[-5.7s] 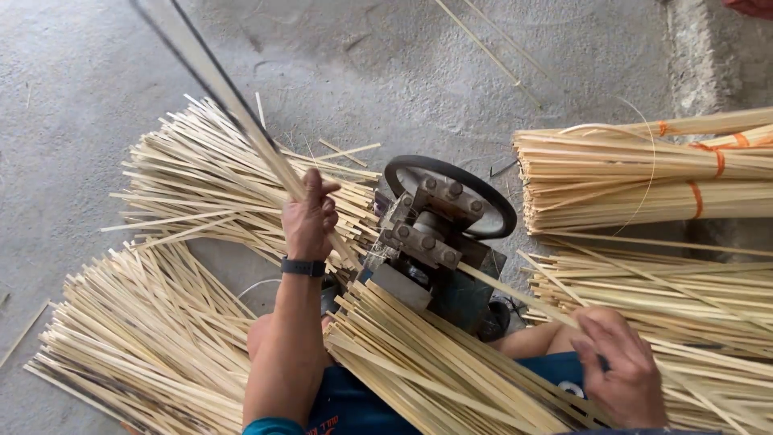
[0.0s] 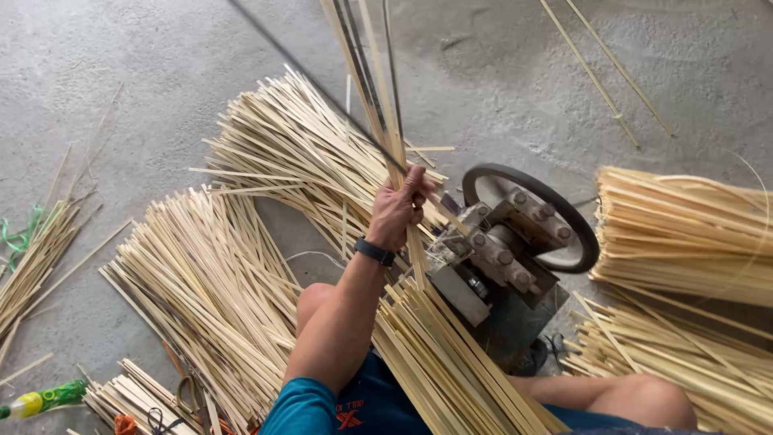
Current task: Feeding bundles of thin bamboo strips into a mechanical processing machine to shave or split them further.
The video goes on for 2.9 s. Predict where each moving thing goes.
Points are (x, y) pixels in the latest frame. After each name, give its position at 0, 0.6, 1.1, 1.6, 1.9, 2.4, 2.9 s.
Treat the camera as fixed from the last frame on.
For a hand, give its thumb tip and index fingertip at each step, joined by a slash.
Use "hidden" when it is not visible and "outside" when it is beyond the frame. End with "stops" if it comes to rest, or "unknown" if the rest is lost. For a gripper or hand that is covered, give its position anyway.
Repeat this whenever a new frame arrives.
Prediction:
bunch of shaved bamboo strips: (386, 133) (341, 134) (389, 152) (390, 152) (370, 148) (361, 144) (385, 144)
pale bamboo strip: hidden (671, 422) (570, 325) (355, 120) (330, 120) hidden hidden
left hand: (416, 167)/(422, 177) (370, 157)/(386, 164) (414, 169)/(421, 182) (414, 166)/(425, 180) (390, 160)/(401, 168) (383, 160)/(395, 166) (424, 178)/(416, 173)

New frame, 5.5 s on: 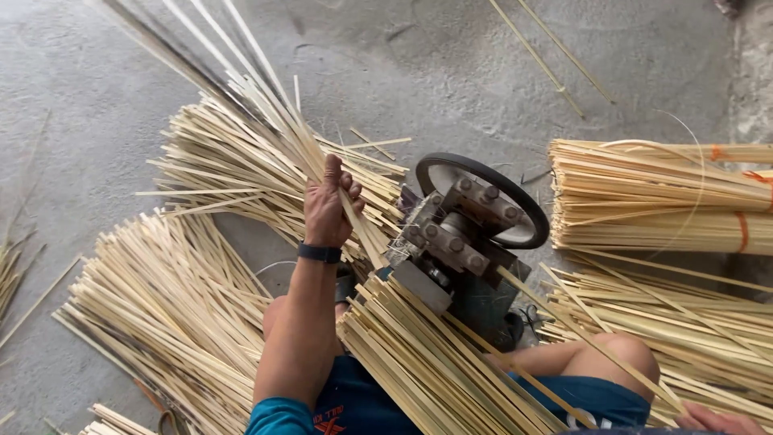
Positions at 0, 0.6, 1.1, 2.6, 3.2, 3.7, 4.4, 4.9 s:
bunch of shaved bamboo strips: (294, 139) (337, 137) (318, 138) (300, 141) (336, 141) (293, 140) (338, 147) (313, 143)
pale bamboo strip: (616, 359) (517, 281) (255, 114) hidden hidden hidden hidden hidden
golden bamboo strip: (531, 381) (543, 390) (628, 370) hidden hidden hidden hidden hidden
golden bamboo strip: hidden hidden hidden (610, 368) (352, 171) hidden hidden hidden
dark-tipped bamboo strip: hidden hidden hidden hidden hidden (655, 417) (426, 230) (264, 117)
left hand: (328, 159)/(341, 166) (369, 165)/(381, 179) (345, 161)/(357, 171) (332, 158)/(339, 167) (367, 165)/(371, 166) (319, 157)/(333, 159) (366, 168)/(368, 167) (338, 158)/(345, 165)
right hand: (701, 407)/(707, 393) (556, 396)/(561, 388) (685, 402)/(687, 395) (620, 380)/(622, 368) (547, 407)/(555, 401) (628, 411)/(628, 410) (537, 408)/(539, 400) (638, 420)/(630, 404)

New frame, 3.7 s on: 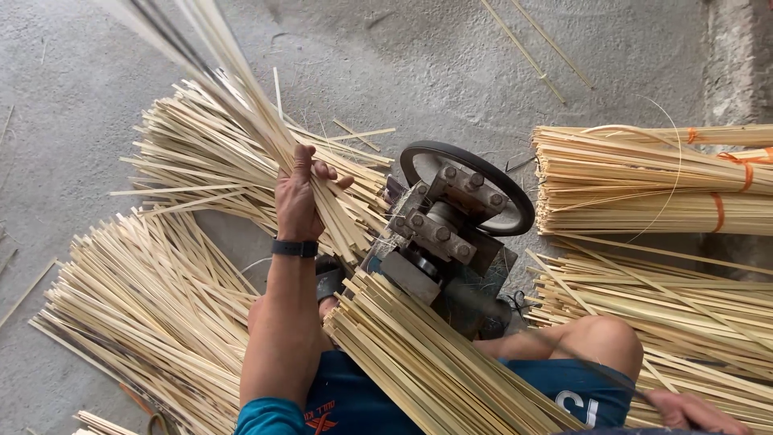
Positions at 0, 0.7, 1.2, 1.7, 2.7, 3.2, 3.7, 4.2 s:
bunch of shaved bamboo strips: (272, 133) (319, 139) (293, 136) (278, 132) (268, 131) (310, 137) (281, 134) (304, 133)
dark-tipped bamboo strip: (640, 394) (413, 222) (239, 109) hidden hidden hidden hidden hidden
pale bamboo strip: hidden hidden (581, 381) (561, 317) hidden hidden hidden hidden
dark-tipped bamboo strip: hidden hidden hidden (543, 372) (579, 329) (346, 164) hidden hidden
dark bamboo strip: hidden hidden hidden hidden hidden hidden (617, 375) (528, 297)
left hand: (299, 150)/(315, 151) (350, 160)/(351, 159) (320, 151)/(328, 157) (316, 155)/(319, 157) (298, 147)/(312, 154) (340, 153)/(344, 155) (312, 147)/(319, 155) (343, 159)/(333, 155)
right hand: (614, 390)/(614, 389) (528, 392)/(530, 384) (624, 398)/(617, 383) (588, 362)/(591, 342) (570, 342)/(576, 321) (518, 394)/(520, 386) (619, 388)/(610, 367) (530, 350)/(536, 324)

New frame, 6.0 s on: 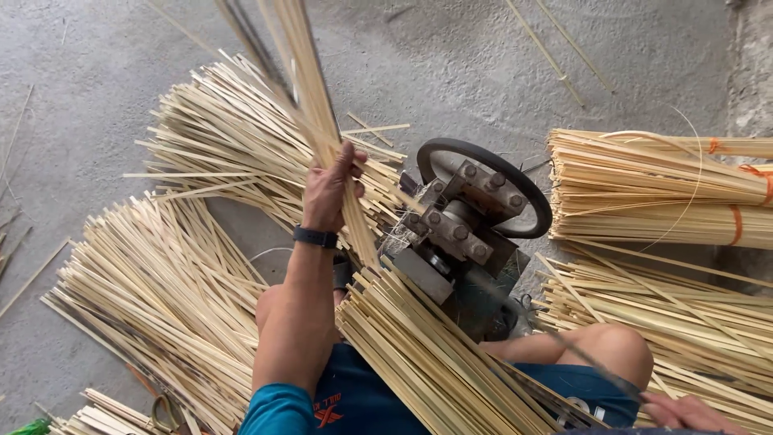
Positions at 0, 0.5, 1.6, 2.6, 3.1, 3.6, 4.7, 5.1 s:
bunch of shaved bamboo strips: (324, 133) (314, 129) (282, 128) (317, 129) (301, 131) (312, 130) (325, 128) (289, 125)
dark bamboo strip: (622, 384) (538, 303) hidden hidden hidden hidden hidden hidden
dark-tipped bamboo strip: hidden hidden hidden (619, 361) (490, 265) (276, 104) hidden hidden
dark-tipped bamboo strip: hidden hidden hidden hidden hidden (590, 386) (354, 151) hidden
pale bamboo strip: hidden hidden hidden hidden hidden hidden (554, 392) (628, 358)
left hand: (347, 146)/(352, 151) (348, 153)/(340, 150) (316, 145)/(316, 146) (346, 149)/(350, 151) (342, 148)/(336, 150) (341, 146)/(344, 147) (364, 155)/(363, 147) (320, 140)/(330, 150)
right hand: (675, 403)/(676, 395) (568, 358)/(577, 341) (665, 395)/(665, 381) (635, 376)/(637, 364) (532, 389)/(534, 368) (664, 421)/(665, 415) (558, 396)/(561, 394) (659, 385)/(665, 375)

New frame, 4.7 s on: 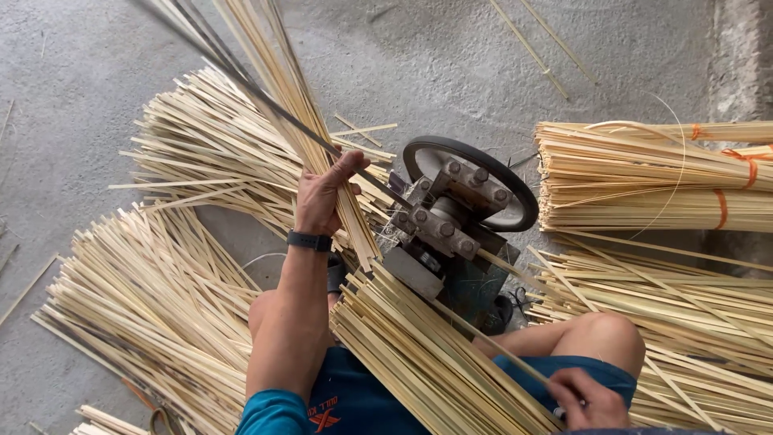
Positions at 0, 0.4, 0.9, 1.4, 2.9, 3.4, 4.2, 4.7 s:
bunch of shaved bamboo strips: (308, 133) (272, 132) (307, 134) (292, 132) (170, 194) (117, 347) hidden hidden
pale bamboo strip: (550, 384) (620, 347) (479, 266) (234, 105) hidden hidden hidden hidden
pale bamboo strip: hidden hidden hidden hidden hidden hidden (526, 300) (354, 170)
left hand: (349, 158)/(347, 150) (303, 146)/(314, 155) (350, 162)/(355, 157) (326, 152)/(333, 156) (199, 195)/(217, 200) (176, 353)/(163, 370) (361, 180)/(344, 162) (364, 166)/(372, 158)
right hand: (554, 388)/(557, 386) (651, 371)/(656, 361) (529, 407)/(527, 397) (658, 391)/(657, 380) unknown

